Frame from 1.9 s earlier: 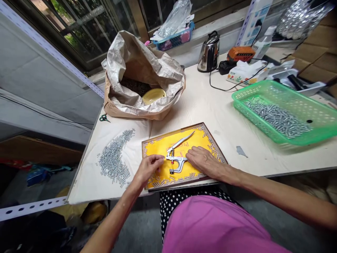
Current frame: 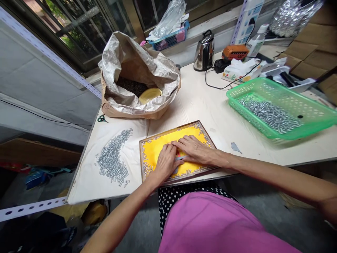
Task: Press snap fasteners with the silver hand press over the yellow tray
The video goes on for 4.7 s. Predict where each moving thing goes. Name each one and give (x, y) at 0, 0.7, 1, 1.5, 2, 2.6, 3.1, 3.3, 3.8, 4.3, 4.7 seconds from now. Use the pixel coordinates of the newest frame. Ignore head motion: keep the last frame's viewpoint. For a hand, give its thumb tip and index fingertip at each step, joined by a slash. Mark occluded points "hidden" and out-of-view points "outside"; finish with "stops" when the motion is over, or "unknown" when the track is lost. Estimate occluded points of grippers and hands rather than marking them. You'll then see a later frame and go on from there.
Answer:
silver hand press pliers: (175, 156) (176, 152) (171, 153) (170, 156) (169, 154) (176, 155) stops
left hand: (181, 159)/(179, 148) (178, 156)/(179, 148) (183, 162)/(185, 163) (124, 146)/(126, 147) (121, 147)/(121, 149) (148, 152)/(149, 150) (174, 164)/(170, 170) stops
right hand: (181, 159)/(173, 143) (182, 155)/(181, 147) (183, 141)/(184, 142) (181, 161)/(181, 157) (180, 158)/(180, 160) (189, 157)/(192, 161) (191, 159)/(192, 161) (190, 158)/(191, 161) (187, 161)/(180, 140) (187, 160)/(183, 142) (187, 160)/(184, 147)

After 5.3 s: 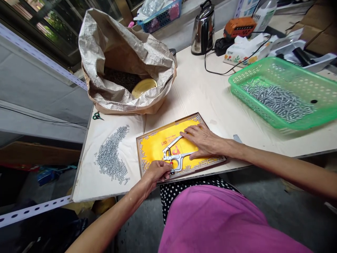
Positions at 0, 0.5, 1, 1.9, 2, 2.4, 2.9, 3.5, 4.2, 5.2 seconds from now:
silver hand press pliers: (176, 155) (175, 154) (178, 147) (172, 146) (171, 148) (171, 149) (171, 147) (174, 147) (173, 148) (174, 150)
left hand: (176, 166)/(170, 171) (172, 160)/(169, 158) (183, 150)/(182, 140) (180, 155)/(180, 151) (157, 144)/(159, 141) (125, 135)/(128, 136) (126, 135)/(128, 136) (155, 159)/(158, 160) (169, 156)/(167, 161) (173, 160)/(169, 165)
right hand: (188, 158)/(181, 135) (187, 157)/(185, 141) (187, 147)/(184, 140) (185, 130)/(185, 131) (185, 133)/(185, 132) (186, 156)/(185, 156) (187, 153)/(187, 156) (186, 151)/(188, 148) (188, 150)/(186, 153) (185, 156)/(184, 144)

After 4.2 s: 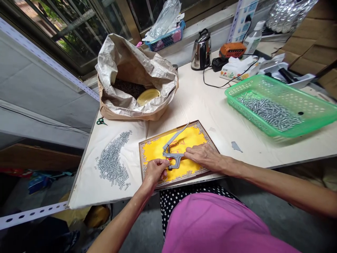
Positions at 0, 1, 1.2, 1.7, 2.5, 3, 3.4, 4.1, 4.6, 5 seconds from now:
silver hand press pliers: (175, 153) (176, 155) (175, 155) (176, 154) (181, 149) (173, 152) (173, 155) stops
pile of small metal pins: (112, 160) (112, 160) (112, 160) (112, 160) (112, 160) (112, 160) (112, 160) (111, 157) (112, 159) (108, 166)
left hand: (171, 160)/(168, 165) (175, 165)/(171, 169) (173, 165)/(171, 170) (171, 161)/(169, 165) (187, 150)/(183, 150) (185, 163)/(187, 162) (128, 136)/(130, 134) (123, 165)/(122, 157) (135, 168)/(130, 159) (104, 174)/(91, 174)
right hand: (190, 155)/(187, 158) (187, 161)/(185, 149) (188, 158)/(179, 138) (187, 157)/(182, 143) (187, 149)/(189, 147) (185, 139)/(186, 141) (187, 139)/(187, 142) (186, 140)/(187, 142) (186, 142)/(187, 142) (189, 143)/(188, 142)

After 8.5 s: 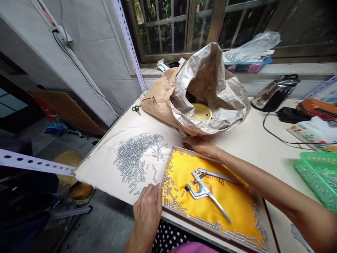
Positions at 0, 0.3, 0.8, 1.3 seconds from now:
yellow tray: (212, 196) (207, 197) (202, 193) (202, 193)
left hand: (157, 189)/(161, 192) (156, 189)/(158, 191) (190, 139)/(192, 140) (186, 131)/(186, 133)
right hand: (187, 146)/(185, 149) (193, 135)/(190, 130) (195, 122)/(190, 122) (196, 121)/(192, 123)

